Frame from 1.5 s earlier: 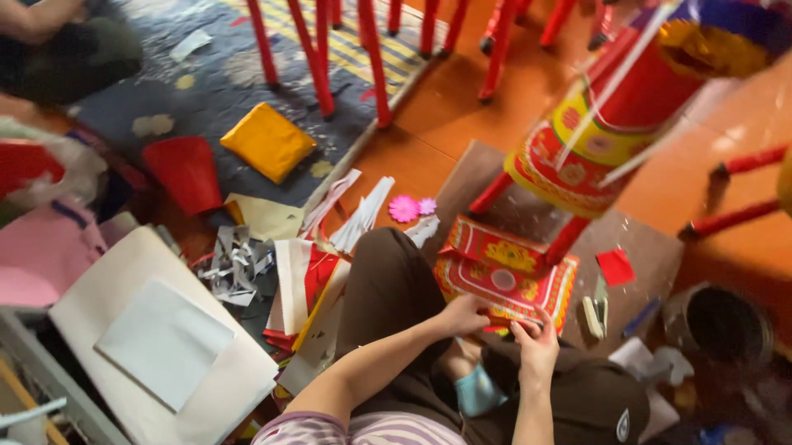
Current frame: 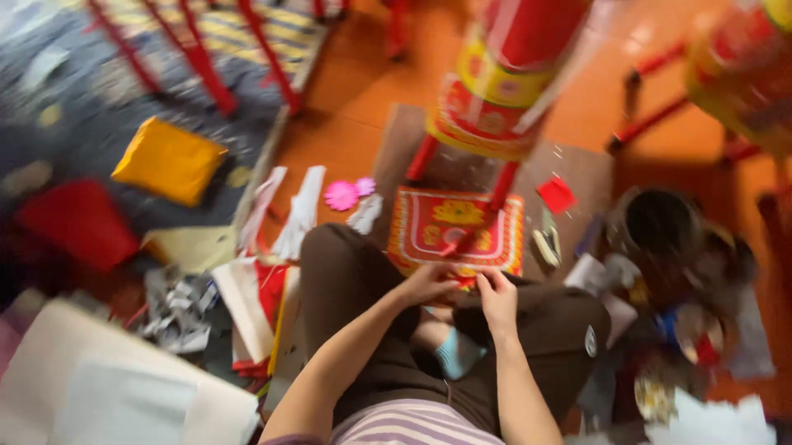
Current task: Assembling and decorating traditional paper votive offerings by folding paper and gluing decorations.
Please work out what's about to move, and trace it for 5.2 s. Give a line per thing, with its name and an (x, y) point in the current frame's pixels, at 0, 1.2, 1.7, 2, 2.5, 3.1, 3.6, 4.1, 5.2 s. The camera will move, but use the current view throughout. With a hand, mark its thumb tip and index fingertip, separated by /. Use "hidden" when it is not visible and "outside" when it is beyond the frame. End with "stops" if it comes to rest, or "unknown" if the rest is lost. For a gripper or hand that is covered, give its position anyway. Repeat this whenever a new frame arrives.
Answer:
red folded paper ear: (467, 282) (454, 251) (485, 319) (485, 369) (481, 328) (494, 309) (493, 307) (498, 312) (518, 308)
small gold paper piece: hidden hidden hidden hidden hidden hidden hidden (671, 300) (601, 332)
left hand: (465, 287)/(468, 277) (438, 257)/(443, 251) (483, 324)/(490, 325) (476, 365)/(476, 369) (470, 334)/(472, 336) (486, 316)/(487, 319) (484, 315)/(484, 320) (490, 322)/(497, 326) (513, 324)/(525, 324)
right hand: (475, 275)/(474, 267) (608, 223)/(618, 211) (511, 328)/(493, 322) (505, 380)/(511, 384) (586, 344)/(587, 344) (651, 292)/(649, 298) (675, 290)/(670, 283) (683, 297)/(680, 299) (590, 324)/(597, 325)

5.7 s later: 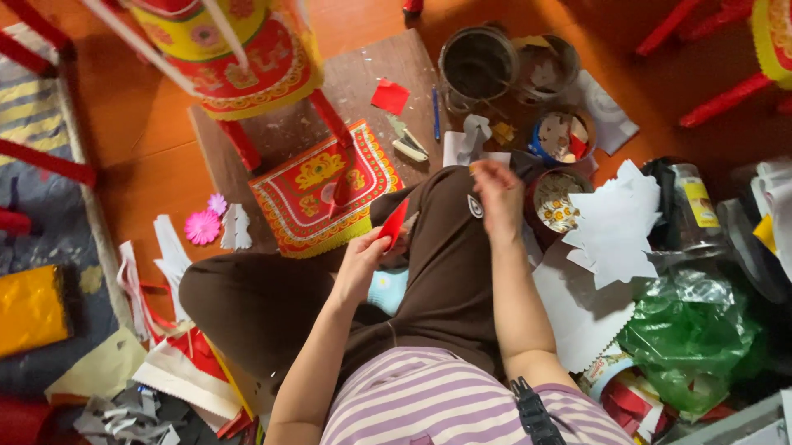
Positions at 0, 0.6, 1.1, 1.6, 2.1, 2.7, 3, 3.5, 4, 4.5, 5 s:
red folded paper ear: (394, 224) (392, 222) (398, 248) (368, 244) (369, 249) (369, 244) (364, 249) (360, 231) (323, 182) (319, 195) (314, 200)
small gold paper piece: (476, 168) (564, 200) (499, 221) (397, 254) (370, 255) (367, 252) (365, 253) hidden hidden hidden hidden
thin dark glue stick: (502, 95) (502, 95) (502, 95) (502, 95) (502, 95) (502, 95) (502, 95) (502, 94) (501, 93) (470, 99) (494, 92)
left hand: (393, 237)/(403, 231) (396, 236)/(407, 232) (398, 259)/(416, 256) (364, 258)/(368, 240) (369, 263)/(373, 246) (364, 258)/(368, 248) (360, 262)/(365, 255) (356, 246)/(355, 226) (329, 215)/(342, 190) (337, 220)/(333, 209) (338, 219)/(330, 219)
right hand: (476, 171)/(474, 166) (560, 200)/(565, 198) (441, 252)/(431, 220) (387, 259)/(389, 251) (373, 248)/(382, 216) (370, 246)/(378, 209) (367, 242)/(370, 213) (364, 212)/(363, 182) (485, 95)/(487, 91) (484, 112)/(482, 106) (490, 103)/(486, 97)

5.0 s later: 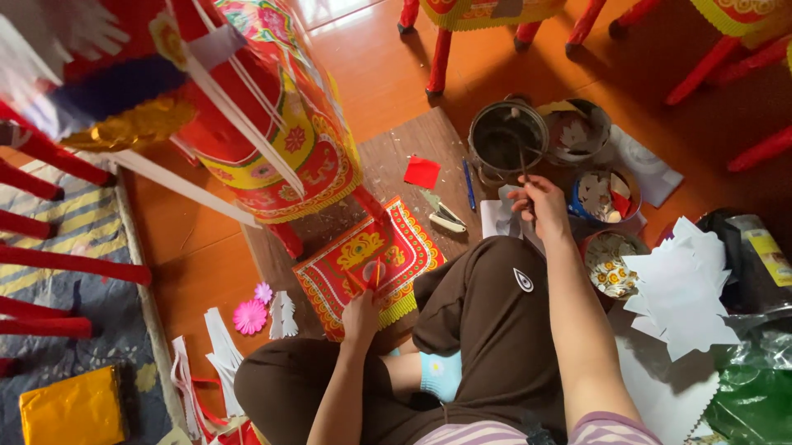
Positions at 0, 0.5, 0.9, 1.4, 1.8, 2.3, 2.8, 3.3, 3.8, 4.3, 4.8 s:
red folded paper ear: (354, 283) (346, 297) (281, 319) (287, 348) (292, 351) (298, 345) (291, 355) (286, 360) (287, 357) (298, 356) (310, 314)
red folded paper ear: (375, 274) (362, 284) (298, 302) (306, 322) (306, 323) (311, 313) (299, 327) (292, 334) (304, 338) (307, 334) (323, 309)
thin dark glue stick: (521, 158) (479, 189) (356, 359) (353, 399) (362, 382) (358, 376) (344, 397) (358, 383) (350, 418) (362, 387) (495, 199)
left hand: (379, 301)/(371, 301) (374, 299)/(370, 299) (310, 328)/(315, 321) (306, 357)/(317, 347) (307, 362)/(322, 352) (312, 358)/(324, 355) (299, 367)/(309, 356) (292, 371)/(306, 367) (299, 371)/(306, 357) (306, 372)/(315, 360) (320, 333)/(326, 320)
right hand: (526, 183)/(520, 177) (505, 217)/(502, 208) (424, 331)/(409, 327) (417, 352)/(404, 345) (421, 344)/(408, 334) (416, 340)/(403, 330) (411, 358)/(393, 353) (418, 353)/(404, 344) (408, 371)/(395, 365) (422, 350)/(405, 348) (514, 220)/(508, 213)

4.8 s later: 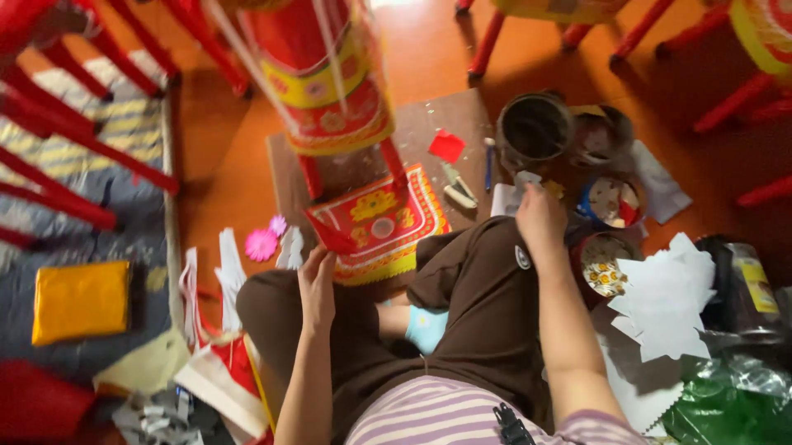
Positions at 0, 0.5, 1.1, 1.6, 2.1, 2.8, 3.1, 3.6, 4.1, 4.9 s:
red folded paper ear: (327, 234) (372, 215) (181, 152) outside outside outside outside outside outside outside
red folded paper ear: (337, 237) (380, 206) (399, 30) outside outside outside outside outside outside outside
small gold paper piece: hidden hidden (402, 39) hidden hidden hidden outside outside outside hidden
left hand: (333, 252)/(340, 243) (384, 231)/(385, 235) (227, 189)/(241, 188) outside outside outside outside outside outside outside
right hand: (529, 195)/(525, 189) (401, 226)/(375, 196) (389, 95)/(387, 76) outside outside outside outside outside outside outside

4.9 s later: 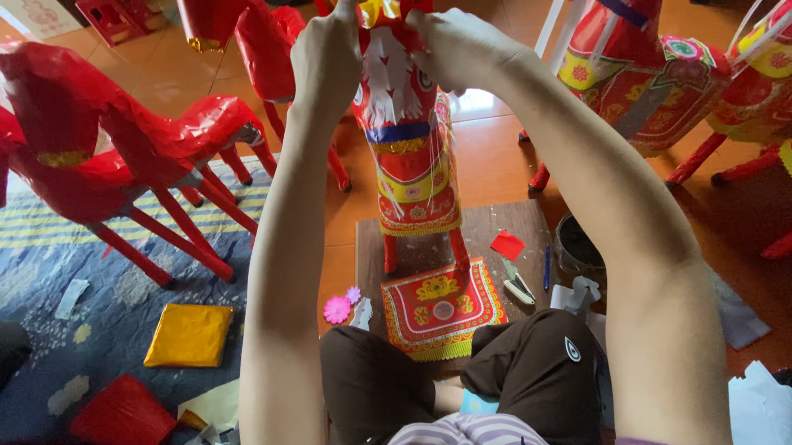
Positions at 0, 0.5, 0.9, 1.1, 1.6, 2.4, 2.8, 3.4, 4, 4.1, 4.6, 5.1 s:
left hand: (335, 45)/outside (377, 25)/(390, 14) (329, 119)/(351, 115) (360, 130)/(367, 114) (368, 138)/(390, 125) (386, 160)/(366, 140) (413, 170)/(378, 136) (394, 289)/(386, 285) (376, 302)/(371, 295) (354, 297)/(350, 297) (329, 310)/(329, 304) (333, 309)/(333, 306)
right hand: (418, 53)/(424, 54) (417, 35)/(403, 48) (458, 100)/(446, 99) (445, 128)/(440, 108) (448, 135)/(438, 117) (453, 163)/(431, 159) (404, 176)/(394, 147) (445, 279)/(439, 268) (639, 365)/(643, 366) (593, 357)/(594, 358) (521, 359)/(522, 357) (521, 355)/(524, 356)

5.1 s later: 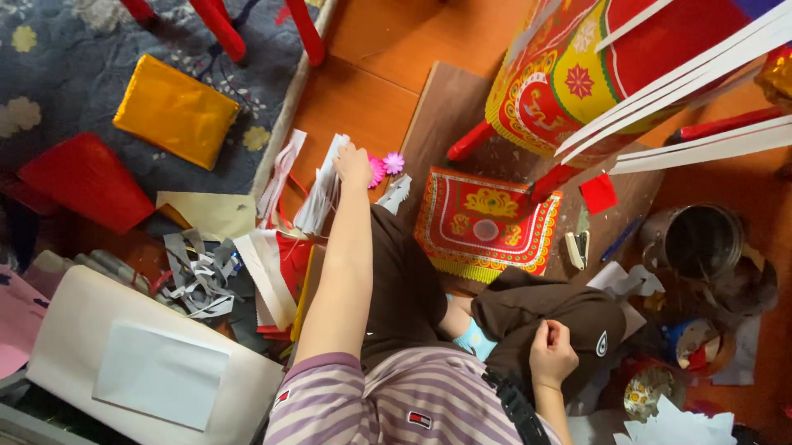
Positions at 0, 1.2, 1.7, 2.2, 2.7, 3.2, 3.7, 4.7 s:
thin dark glue stick: hidden hidden hidden hidden (664, 250) (646, 232) (492, 261) (500, 281)
pink paper flower: hidden (456, 255) (493, 247) (441, 236) (445, 235) (434, 226) (461, 215) (467, 227)
stack of pink paper flowers: (372, 172) (436, 242) (390, 145) (365, 137) stops
left hand: (362, 163)/(363, 158) (445, 260)/(447, 245) (408, 160)/(399, 154) (438, 231)/(435, 227) (442, 231)/(443, 224) (429, 239)/(437, 215) (449, 212)/(454, 208) (457, 225)/(465, 222)
right hand: (547, 322)/(549, 323) (467, 258)/(467, 253) (497, 253)/(496, 250) (607, 243)/(619, 235) (640, 272)/(652, 264) (622, 251)/(617, 245) (508, 304)/(507, 292) (510, 305)/(509, 291)

